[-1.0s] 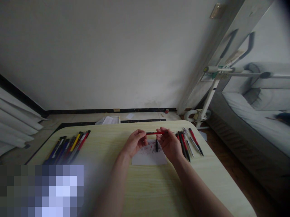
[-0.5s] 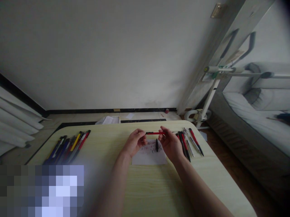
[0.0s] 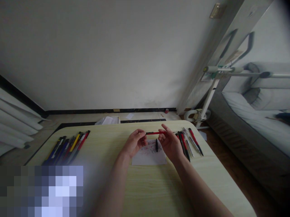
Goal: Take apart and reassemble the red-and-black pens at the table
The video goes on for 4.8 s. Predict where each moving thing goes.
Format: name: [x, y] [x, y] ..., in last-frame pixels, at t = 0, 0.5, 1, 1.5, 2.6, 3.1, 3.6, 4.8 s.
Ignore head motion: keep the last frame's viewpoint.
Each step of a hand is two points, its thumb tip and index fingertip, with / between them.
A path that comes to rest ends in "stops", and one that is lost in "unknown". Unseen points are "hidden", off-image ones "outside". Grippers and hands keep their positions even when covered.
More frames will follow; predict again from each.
left hand: [145, 133]/[144, 134] [145, 133]/[144, 134] [145, 133]/[144, 134] [145, 133]/[144, 134] [145, 133]/[144, 134] [147, 135]/[145, 136] [146, 133]/[151, 133] [150, 139]/[152, 137]
right hand: [167, 130]/[164, 125] [171, 129]/[165, 126] [169, 129]/[164, 126] [168, 129]/[164, 127] [168, 130]/[163, 128] [167, 130]/[163, 127] [167, 130]/[161, 128] [161, 135]/[155, 132]

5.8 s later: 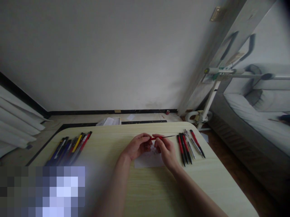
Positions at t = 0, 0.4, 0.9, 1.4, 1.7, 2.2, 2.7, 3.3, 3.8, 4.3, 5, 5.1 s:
red pen barrel with exposed refill: [155, 139] [155, 138] [155, 139] [155, 139] [155, 139] [154, 141] [155, 142] [156, 140] [157, 139] [156, 141] [153, 147] [152, 147]
left hand: [149, 138]/[151, 138] [150, 140]/[151, 138] [151, 141]/[153, 139] [151, 140]/[154, 138] [150, 139]/[152, 139] [151, 139]/[152, 140] [150, 139]/[152, 138] [146, 135]/[149, 135] [145, 134]/[147, 134] [147, 134]/[151, 134] [148, 136]/[150, 136] [148, 136]/[150, 137]
right hand: [158, 139]/[154, 137] [160, 138]/[154, 136] [162, 137]/[155, 136] [158, 140]/[151, 137] [158, 141]/[153, 138] [157, 144]/[152, 139] [157, 145]/[153, 141] [160, 143]/[156, 139] [163, 143]/[160, 138] [160, 144]/[155, 139] [159, 149]/[149, 145] [158, 150]/[150, 146]

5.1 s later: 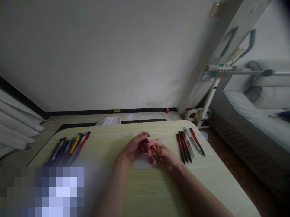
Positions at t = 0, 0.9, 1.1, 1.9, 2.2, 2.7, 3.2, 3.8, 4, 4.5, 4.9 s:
red pen barrel with exposed refill: [151, 146] [150, 149] [151, 149] [152, 144] [153, 142] [157, 143] [156, 143] stops
left hand: [147, 135]/[149, 136] [149, 137]/[149, 140] [149, 137]/[149, 140] [149, 137]/[149, 144] [149, 137]/[150, 143] [151, 140]/[154, 143] [151, 140]/[154, 144] [150, 140]/[153, 145] [150, 140]/[153, 145] [152, 142]/[156, 146] [152, 142]/[159, 146]
right hand: [157, 149]/[149, 146] [155, 153]/[151, 150] [156, 152]/[152, 150] [157, 147]/[154, 147] [157, 147]/[155, 144] [158, 147]/[158, 143] [158, 146]/[158, 144] [157, 147]/[158, 143] [157, 147]/[158, 144] [156, 148]/[157, 145] [157, 149]/[157, 147]

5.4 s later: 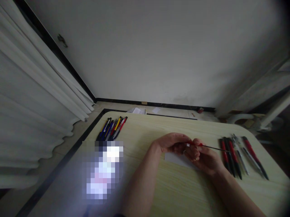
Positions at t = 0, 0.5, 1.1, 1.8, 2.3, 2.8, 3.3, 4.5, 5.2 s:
red pen barrel with exposed refill: [194, 143] [194, 144] [196, 143] [197, 138] [194, 133] [193, 133] [192, 133] [194, 138] [195, 138]
right hand: [197, 148]/[197, 146] [197, 148]/[196, 146] [199, 146]/[199, 144] [211, 140]/[208, 135] [208, 135]/[204, 127] [203, 135]/[197, 129] [201, 136]/[195, 129] [202, 140]/[196, 137] [202, 141]/[195, 136]

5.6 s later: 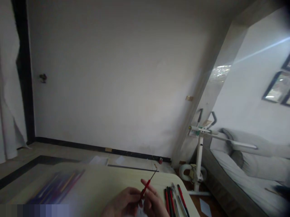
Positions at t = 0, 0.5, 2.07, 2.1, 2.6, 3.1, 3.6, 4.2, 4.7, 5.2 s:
red pen barrel with exposed refill: [146, 187] [122, 190] [118, 208] [118, 208] [122, 204] [121, 206] [124, 195] [138, 171] [137, 171] [134, 172]
left hand: [143, 196]/[146, 200] [119, 214]/outside unknown
right hand: [148, 191]/[143, 182] outside unknown

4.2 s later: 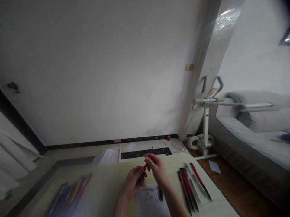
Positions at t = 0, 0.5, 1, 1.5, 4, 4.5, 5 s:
red pen barrel with exposed refill: [147, 162] [146, 161] [143, 163] [145, 163] hidden hidden [135, 202]
left hand: [144, 168]/[146, 171] [141, 164]/[143, 168] [140, 164]/[143, 162] [142, 164]/[145, 165] unknown
right hand: [147, 156]/[146, 156] [147, 155]/[145, 153] [141, 164]/[139, 165] [143, 163]/[141, 163] outside unknown

